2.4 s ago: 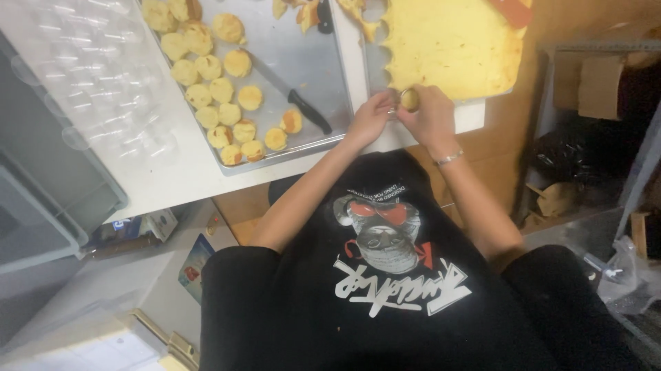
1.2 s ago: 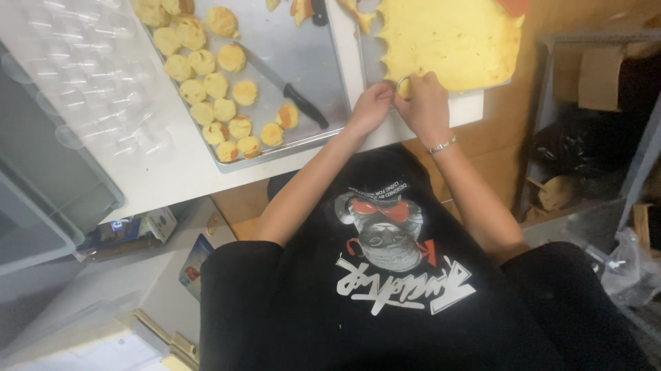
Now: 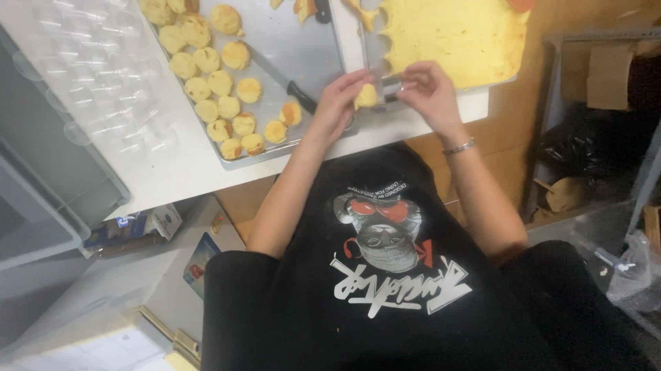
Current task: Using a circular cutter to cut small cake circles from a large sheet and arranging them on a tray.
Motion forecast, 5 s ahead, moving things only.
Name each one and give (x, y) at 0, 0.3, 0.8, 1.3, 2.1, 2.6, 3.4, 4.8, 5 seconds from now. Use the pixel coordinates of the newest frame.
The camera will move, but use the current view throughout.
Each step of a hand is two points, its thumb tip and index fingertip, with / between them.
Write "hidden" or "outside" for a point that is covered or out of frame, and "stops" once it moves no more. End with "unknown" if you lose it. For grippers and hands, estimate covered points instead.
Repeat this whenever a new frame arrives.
round metal cutter: (390, 89) (407, 72) (404, 72) (404, 73) (399, 82) (393, 80) (409, 55) (407, 69) (406, 60)
yellow cake round: (366, 96) (327, 77) (270, 91) (274, 91) (272, 96) stops
yellow cake round: hidden hidden hidden hidden (394, 85) (364, 73) (318, 55) (284, 47) (284, 47)
left hand: (357, 82)/(367, 73) (329, 81)/(328, 55) (276, 95)/(266, 78) (275, 97)/(268, 80) (347, 97)/(348, 83) (382, 77)/(387, 76) (328, 62)/(321, 38) (393, 68)/(397, 64) (375, 61)/(376, 53)
right hand: (398, 96)/(405, 75) (407, 85)/(411, 56) (406, 87)/(405, 57) (406, 88)/(402, 60) (394, 98)/(397, 69) (400, 89)/(401, 82) (407, 71)/(414, 38) (408, 84)/(410, 77) (412, 69)/(418, 54)

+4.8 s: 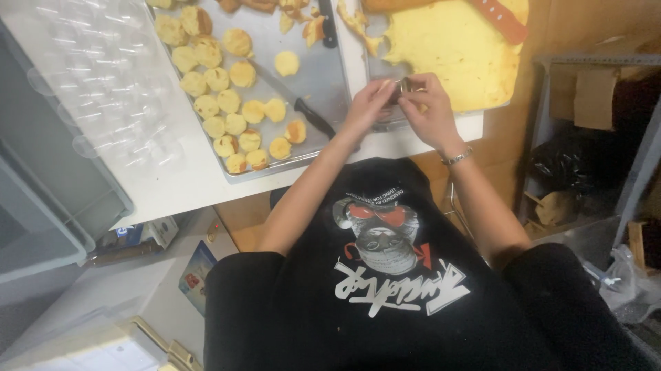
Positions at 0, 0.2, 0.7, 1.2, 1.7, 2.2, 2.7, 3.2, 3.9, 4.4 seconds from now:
round metal cutter: (403, 88) (401, 79) (403, 57) (400, 59) (406, 59) (413, 74) (429, 54) (405, 30) (397, 48) (409, 71)
yellow cake round: hidden (366, 81) (265, 20) (269, 22) (261, 21) stops
yellow cake round: hidden hidden hidden hidden (413, 61) (378, 84) (277, 82) (267, 86) (263, 82) (263, 82)
yellow cake round: hidden hidden hidden hidden hidden hidden hidden hidden (400, 48) (378, 82)
left hand: (389, 86)/(393, 82) (372, 79)/(373, 72) (274, 17)/(260, 11) (277, 20)/(262, 11) (368, 64)/(367, 50) (384, 87)/(379, 71) (284, 84)/(272, 72) (276, 90)/(264, 72) (342, 93)/(340, 81) (381, 76)/(388, 71)
right hand: (403, 101)/(405, 95) (408, 87)/(413, 73) (402, 71)/(404, 42) (402, 72)/(402, 47) (405, 75)/(418, 50) (416, 84)/(422, 74) (416, 68)/(435, 38) (405, 47)/(411, 13) (398, 62)/(410, 35) (422, 71)/(418, 73)

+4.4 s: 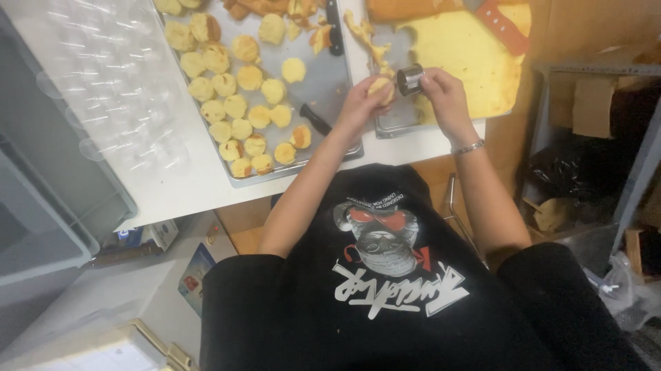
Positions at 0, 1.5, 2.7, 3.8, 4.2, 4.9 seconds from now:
round metal cutter: (410, 79) (420, 17) (407, 44) (416, 50) (413, 56) (344, 119)
yellow cake round: (380, 90) (325, 94) stops
yellow cake round: hidden hidden (387, 60) (286, 117) (303, 116) (318, 116)
yellow cake round: hidden hidden hidden (414, 56) (411, 56) (337, 117)
left hand: (383, 84)/(389, 79) outside (383, 42)/(390, 45) (296, 121)/(284, 105) (313, 124)/(300, 105) (341, 138)/(330, 114)
right hand: (424, 79)/(419, 81) (408, 39)/(421, 10) (411, 55)/(409, 50) (411, 68)/(420, 39) (408, 68)/(420, 45) (356, 116)/(353, 114)

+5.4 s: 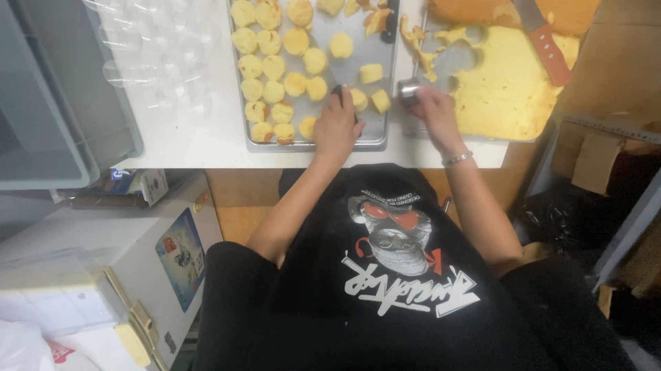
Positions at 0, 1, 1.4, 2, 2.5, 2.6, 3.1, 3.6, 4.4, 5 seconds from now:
round metal cutter: (410, 93) (515, 58) stops
small black-handled knife: (339, 93) (440, 90) (458, 94) stops
yellow cake round: (317, 89) (317, 89) (317, 89) (317, 89) (339, 112) (340, 116) (328, 118) stops
yellow cake round: (341, 45) (341, 45) (341, 45) (341, 45) (341, 45) (341, 45) (347, 54) (386, 113) hidden hidden
yellow cake round: (371, 73) (371, 73) (371, 73) (371, 73) (361, 115) (356, 118) (344, 124) (344, 124) (344, 124) hidden
yellow cake round: (357, 99) (357, 99) (368, 98) (357, 145) stops
yellow cake round: (380, 101) (380, 101) (384, 104) (391, 139) stops
golden-topped cake round: (295, 83) (295, 83) (295, 83) (295, 83) (295, 83) (295, 83) (311, 90) hidden hidden hidden
left hand: (362, 125)/(344, 86) (443, 124)/(429, 109) (371, 119)/(365, 94) (348, 133)/(346, 110) (337, 121)/(339, 100) (337, 126)/(341, 105) (310, 103)/(314, 78) (328, 88)/(335, 62) (325, 99)/(320, 78) (307, 75)/(298, 60)
right hand: (422, 90)/(414, 91) (491, 58)/(512, 49) (388, 116)/(398, 96) (383, 122)/(382, 105) (366, 116)/(366, 103) (364, 121)/(363, 109) (357, 67)/(349, 38) (396, 127)/(383, 108) (327, 56)/(342, 35) (361, 65)/(367, 42)

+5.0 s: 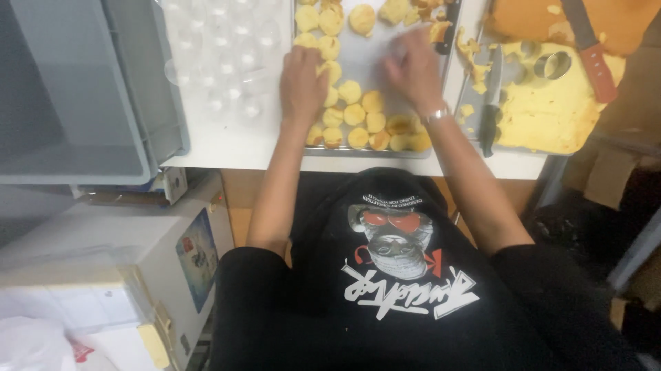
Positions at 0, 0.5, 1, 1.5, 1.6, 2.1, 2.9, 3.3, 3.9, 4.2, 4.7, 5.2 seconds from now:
yellow cake round: (393, 10) (392, 45) (414, 81) (415, 107) stops
golden-topped cake round: (362, 19) (362, 19) (362, 19) (362, 19) (362, 19) (341, 57) (344, 72) stops
yellow cake round: hidden hidden hidden hidden hidden hidden outside (357, 84) (365, 84) stops
yellow cake round: hidden hidden hidden hidden hidden (322, 26) (322, 26) (322, 26) (338, 39) (418, 81) (416, 84) (415, 87)
yellow cake round: hidden hidden hidden hidden hidden hidden hidden hidden (309, 15) (389, 76) (390, 80) (392, 83)
yellow cake round: hidden hidden hidden hidden hidden hidden hidden hidden hidden outside outside (324, 22)
left hand: (329, 73)/(321, 57) (342, 85)/(327, 69) (390, 107)/(395, 90) (363, 94)/(368, 78) (338, 76)/(341, 57) (323, 61)/(327, 47) outside outside (315, 22)/(307, 2) (387, 78)/(387, 62) (325, 32)/(317, 16) (324, 34)/(320, 13)
right hand: (383, 65)/(391, 43) (397, 59)/(401, 37) (409, 87)/(413, 69) (414, 70)/(418, 58) (392, 51)/(395, 32) (346, 71)/(344, 49) (327, 7)/outside (358, 87)/(360, 72) (340, 46)/(346, 31) (414, 85)/(421, 70) (370, 33)/(376, 22) (355, 8)/outside

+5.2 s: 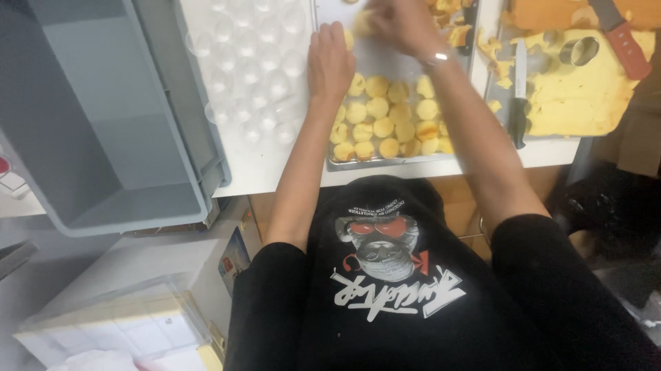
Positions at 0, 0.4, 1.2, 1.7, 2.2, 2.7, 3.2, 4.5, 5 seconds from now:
yellow cake round: (346, 39) (410, 60) hidden hidden hidden hidden hidden hidden hidden
yellow cake round: (365, 23) (450, 67) hidden hidden hidden (450, 83) stops
yellow cake round: hidden hidden (400, 54) (378, 57) stops
yellow cake round: hidden hidden (359, 50) (355, 59) (358, 56) (357, 63) stops
left hand: (348, 51)/(342, 32) (410, 71)/(411, 49) (348, 55)/(353, 40) (346, 64)/(349, 50) (344, 64)/(350, 42) (362, 127)/(360, 115) (385, 132)/(381, 114) (348, 190)/(366, 166) (351, 187)/(366, 155)
right hand: (377, 21)/(373, 10) (453, 65)/(457, 56) (401, 53)/(404, 38) (389, 70)/(399, 56) (397, 74)/(403, 62) (396, 106)/(397, 92) (411, 130)/(422, 119) (406, 178)/(386, 156) (399, 179)/(385, 150)

